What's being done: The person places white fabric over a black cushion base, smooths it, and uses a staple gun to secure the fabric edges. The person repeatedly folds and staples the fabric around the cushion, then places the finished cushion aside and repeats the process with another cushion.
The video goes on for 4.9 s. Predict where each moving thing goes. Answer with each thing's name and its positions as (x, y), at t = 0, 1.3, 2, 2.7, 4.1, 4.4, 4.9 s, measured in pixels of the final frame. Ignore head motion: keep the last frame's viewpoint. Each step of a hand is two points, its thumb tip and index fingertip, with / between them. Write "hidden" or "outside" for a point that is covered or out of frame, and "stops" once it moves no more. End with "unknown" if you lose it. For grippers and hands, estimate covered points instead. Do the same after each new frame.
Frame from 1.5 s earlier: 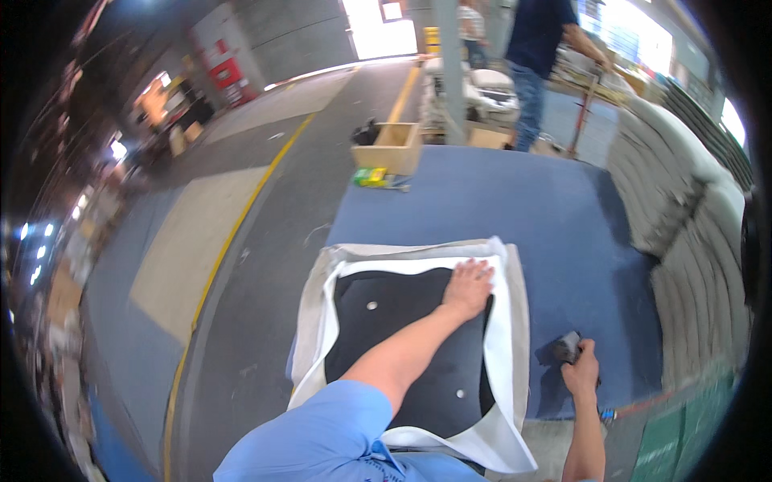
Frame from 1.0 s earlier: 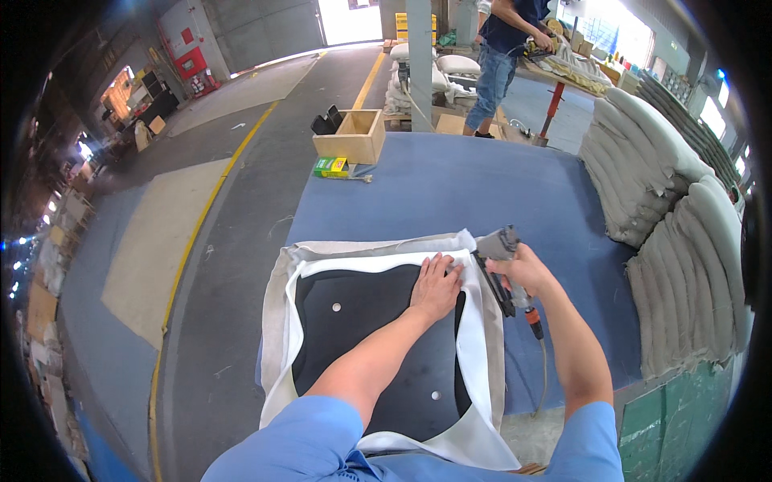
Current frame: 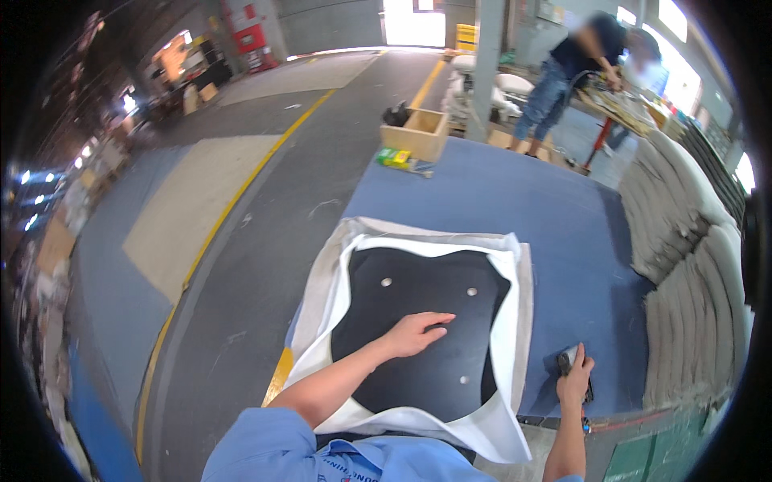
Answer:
black cushion base with white padding and fabric cover: (416, 331) (396, 338) (392, 326) (410, 320) (432, 326) (434, 317) (453, 307)
left hand: (445, 332)/(452, 317) (307, 378)/(311, 379) (302, 388)/(311, 383) (284, 375)/(297, 369) (464, 321)/(470, 320) (508, 238)/(515, 234) (495, 258)/(496, 253)
right hand: (566, 374)/(581, 343) (380, 410)/(352, 377) (372, 397)/(344, 372) (365, 399)/(355, 361) (524, 383)/(517, 386) (524, 258)/(521, 257) (513, 258)/(509, 263)

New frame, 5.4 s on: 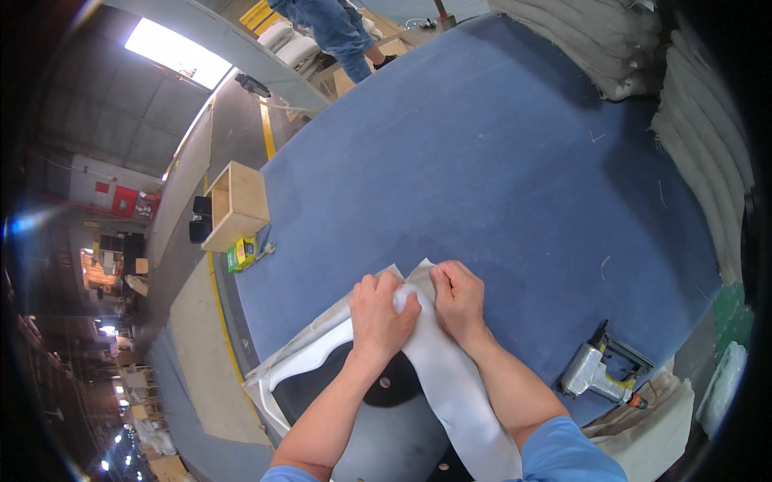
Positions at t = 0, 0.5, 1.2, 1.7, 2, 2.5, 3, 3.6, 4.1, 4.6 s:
left hand: (409, 295)/(398, 288) (390, 268)/(381, 272) (402, 255)/(406, 267) (400, 254)/(407, 264) (399, 255)/(405, 264) (401, 255)/(405, 265) (414, 268)/(409, 267) (408, 280)/(406, 265) stops
right hand: (436, 269)/(437, 273) (439, 268)/(440, 272) (437, 256)/(432, 262) (431, 292)/(412, 289) (434, 281)/(417, 275) (430, 285)/(413, 277) (429, 283)/(416, 272) (425, 272)/(426, 267) (418, 260)/(420, 256) (424, 272)/(421, 268)

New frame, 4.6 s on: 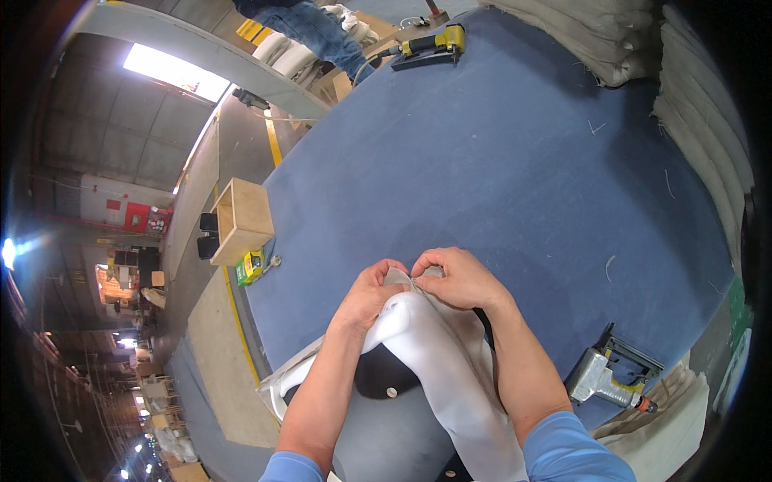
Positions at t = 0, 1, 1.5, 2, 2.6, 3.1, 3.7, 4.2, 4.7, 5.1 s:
left hand: (411, 287)/(406, 272) (410, 286)/(404, 273) (408, 276)/(406, 271) (423, 275)/(405, 282) (413, 287)/(405, 279) (407, 284)/(404, 277) (402, 284)/(405, 281) (406, 289)/(404, 282) (403, 283)/(402, 279) (399, 299)/(404, 296)
right hand: (422, 281)/(420, 276) (421, 283)/(418, 269) (424, 281)/(418, 264) (422, 276)/(419, 268) (415, 282)/(416, 270) (419, 279)/(418, 268) (413, 280)/(416, 270) (419, 281)/(417, 268) (422, 288)/(419, 284) (425, 306)/(417, 299)

